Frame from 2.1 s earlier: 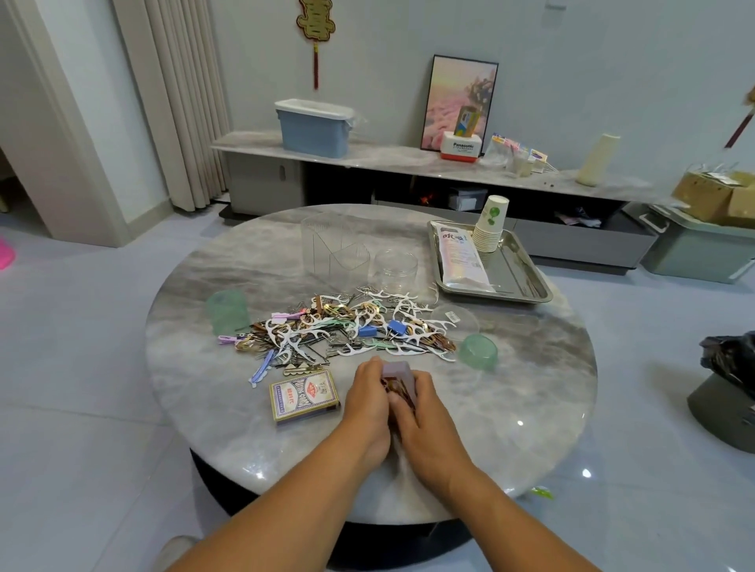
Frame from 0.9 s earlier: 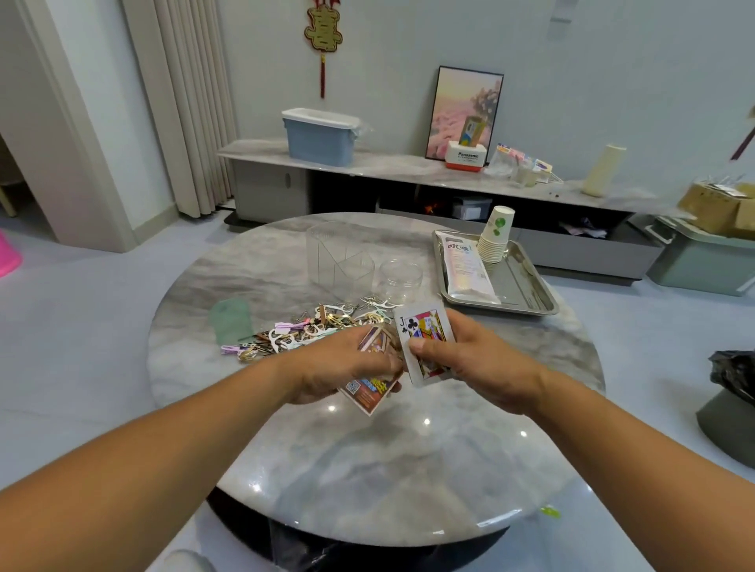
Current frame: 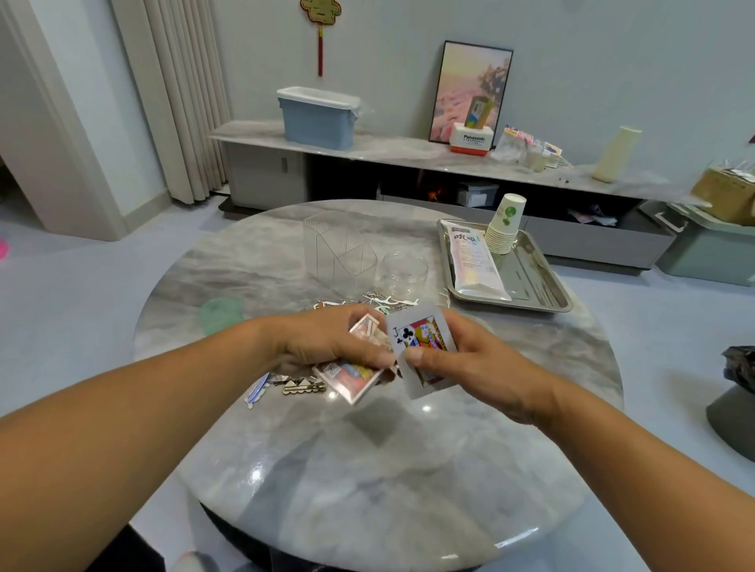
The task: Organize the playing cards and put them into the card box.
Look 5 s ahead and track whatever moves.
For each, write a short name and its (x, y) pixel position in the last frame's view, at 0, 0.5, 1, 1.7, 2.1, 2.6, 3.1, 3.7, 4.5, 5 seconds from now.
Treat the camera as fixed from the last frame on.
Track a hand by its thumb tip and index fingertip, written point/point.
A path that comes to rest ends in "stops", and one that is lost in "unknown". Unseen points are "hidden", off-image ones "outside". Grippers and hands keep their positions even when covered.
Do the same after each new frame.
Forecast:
deck of playing cards: (423, 349) (408, 332) (388, 350) (410, 331) (399, 349) (394, 370) (419, 365) (424, 404) (430, 405) (432, 405)
playing card box: (355, 363) (359, 359) (371, 351) (372, 332) (368, 346) (351, 358) (367, 351) (401, 397) stops
left hand: (387, 372)/(393, 339) (391, 319)/(389, 338) (363, 294)/(365, 299) (391, 355)/(394, 310) (376, 356)/(403, 320) (383, 350)/(389, 316) (380, 376)/(399, 315) (397, 406)/(407, 375) (412, 406)/(403, 388) (412, 405)/(405, 392)
right hand: (408, 351)/(398, 321) (399, 346)/(397, 327) (397, 358)/(385, 340) (409, 342)/(404, 315) (406, 358)/(397, 332) (401, 377)/(385, 355) (404, 362)/(405, 341) (428, 411)/(418, 387) (409, 415)/(411, 395) (406, 413)/(409, 395)

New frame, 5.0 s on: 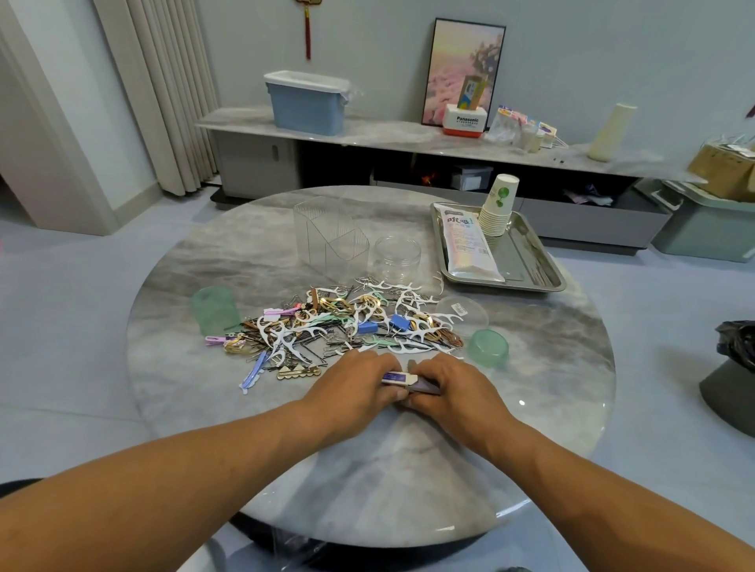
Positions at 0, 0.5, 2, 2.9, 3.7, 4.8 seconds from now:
deck of playing cards: (425, 386) (424, 382) (417, 386) (421, 383) hidden (406, 363)
left hand: (405, 386)/(398, 374) (407, 383)/(397, 374) (406, 388)/(396, 374) (411, 386)/(406, 376) (410, 379)/(412, 376) (386, 361)/(412, 360)
right hand: (399, 394)/(402, 377) (401, 391)/(410, 381) (401, 395)/(420, 393) (396, 390)/(399, 370) (401, 347)/(413, 329) (421, 349)/(384, 357)

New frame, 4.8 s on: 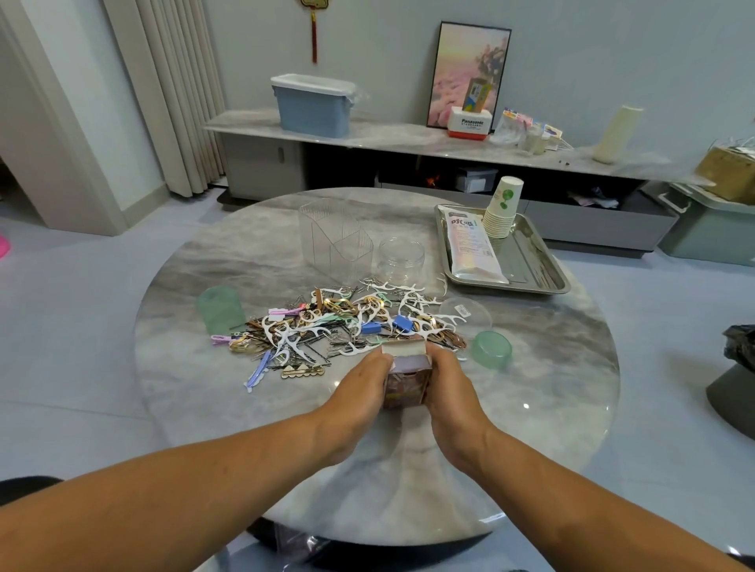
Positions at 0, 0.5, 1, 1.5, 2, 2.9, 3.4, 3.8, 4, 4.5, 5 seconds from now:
left hand: (388, 360)/(414, 360) (397, 349)/(400, 339) (391, 352)/(398, 344) (397, 356)/(403, 349) (397, 370)/(403, 337) (401, 374)/(403, 339) (404, 368)/(405, 340) (405, 366)/(405, 341) (407, 366)/(407, 344) (399, 365)/(405, 351) (390, 374)/(406, 355)
right hand: (424, 349)/(387, 356) (424, 338)/(414, 331) (417, 350)/(410, 339) (415, 360)/(411, 346) (411, 360)/(416, 351) (416, 353)/(422, 354) (417, 356)/(416, 349) (415, 356)/(421, 350) (411, 363)/(413, 352) (428, 367)/(425, 352) (430, 372)/(425, 358)

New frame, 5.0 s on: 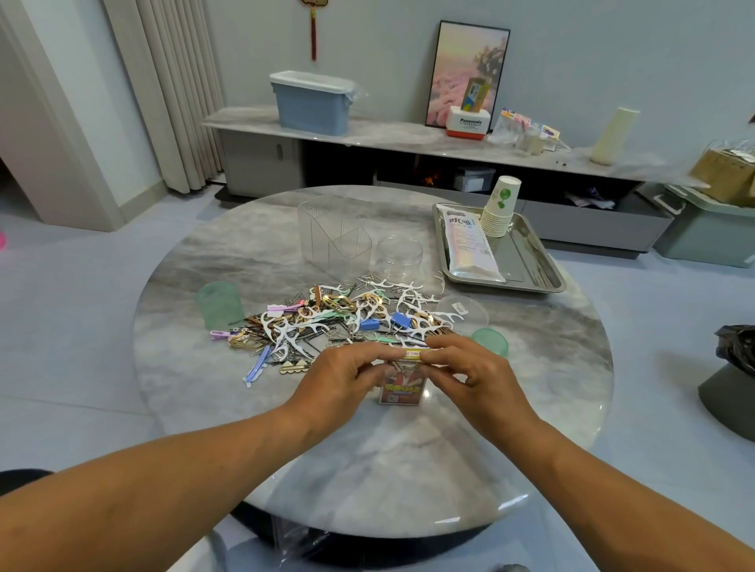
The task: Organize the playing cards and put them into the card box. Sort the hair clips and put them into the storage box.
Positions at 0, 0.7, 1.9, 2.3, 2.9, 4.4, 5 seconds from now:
playing card box: (402, 379) (494, 303) (526, 339) stops
pile of hair clips and floss picks: (342, 321) (342, 321) (340, 310) (348, 307) (351, 319) (343, 345) (345, 338)
clear plastic storage box: (334, 238) (334, 238) (334, 238) (334, 238) (333, 227) (308, 229) (308, 229)
left hand: (388, 369)/(405, 351) (391, 353)/(388, 312) (310, 320)/(276, 297) (335, 318)/(319, 288) (356, 260)/(353, 243) (367, 314)/(374, 295) (302, 303)/(278, 289)
right hand: (427, 368)/(423, 354) (502, 308)/(525, 303) (397, 329)/(408, 304) (371, 330)/(383, 306) (385, 300)/(405, 284) (363, 324)/(377, 303) (403, 319)/(429, 313)

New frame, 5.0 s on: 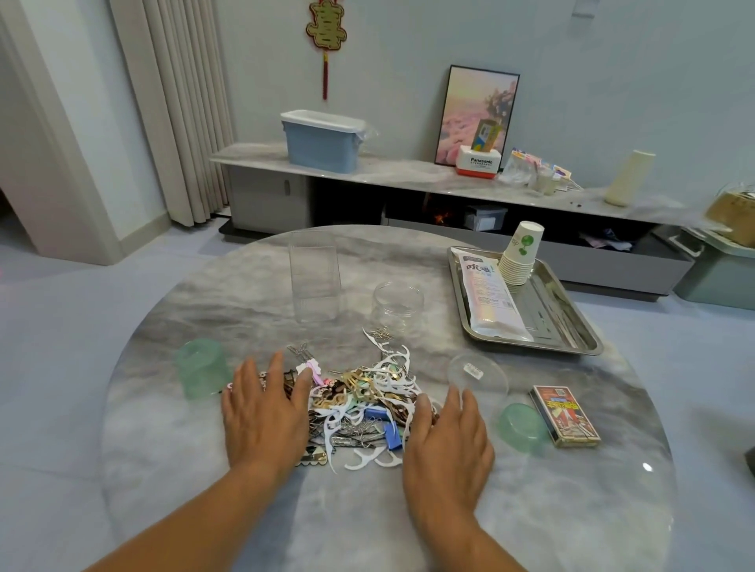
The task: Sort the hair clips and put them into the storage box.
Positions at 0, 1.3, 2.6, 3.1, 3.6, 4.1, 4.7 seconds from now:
pile of hair clips and floss picks: (354, 413) (365, 426) (372, 475) (367, 484) (367, 484) (367, 484) (378, 491)
clear plastic storage box: (315, 281) (315, 281) (315, 281) (315, 281) (314, 274) (341, 352) (343, 371)
left hand: (305, 372)/(279, 350) (345, 343)/(334, 321) (330, 459)/(337, 416) (338, 373)/(328, 329) (315, 315)/(327, 296) (353, 390)/(366, 377) (347, 505)/(344, 468)
right hand: (425, 397)/(452, 383) (365, 343)/(370, 325) (425, 451)/(417, 419) (413, 404)/(406, 380) (395, 368)/(384, 354) (385, 444)/(386, 410) (421, 475)/(418, 455)

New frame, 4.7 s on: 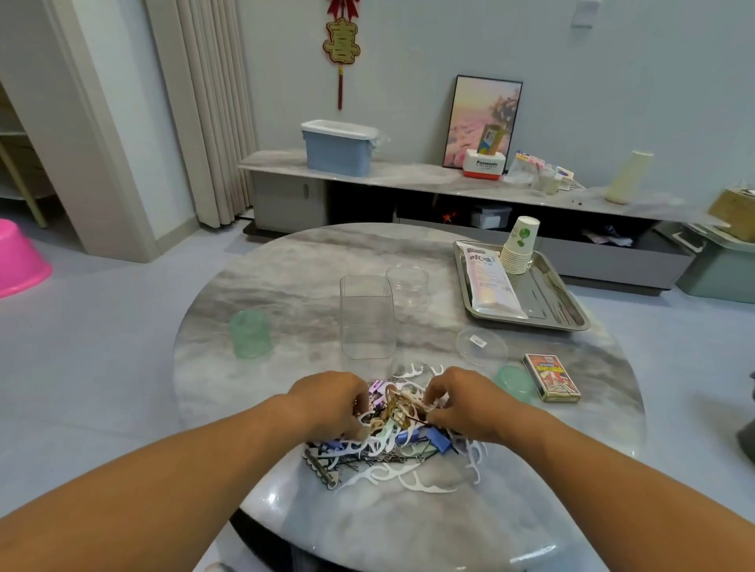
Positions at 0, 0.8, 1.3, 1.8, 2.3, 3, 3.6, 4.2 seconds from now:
gold hair clip: hidden hidden (400, 341) (370, 324) (377, 312) (393, 332) (376, 309) (364, 344)
rose-gold hair clip: hidden (443, 370) (395, 349) (369, 328) (375, 315) (393, 336) (377, 313) (362, 346)
brown hair clip: (448, 420) (448, 420) (448, 420) (448, 420) (445, 413) (406, 323) (377, 311) hidden
left hand: (369, 433)/(366, 409) (400, 383)/(395, 388) (388, 340)/(399, 350) (365, 318)/(369, 314) (366, 313)/(361, 312) (401, 316)/(411, 325) (369, 311)/(373, 300) (366, 422)/(367, 396)
right hand: (428, 414)/(425, 401) (452, 366)/(451, 371) (409, 360)/(409, 352) (455, 373)/(452, 371) (441, 429)/(457, 416) (407, 321)/(407, 321) (412, 326)/(407, 328) (396, 419)/(374, 395)

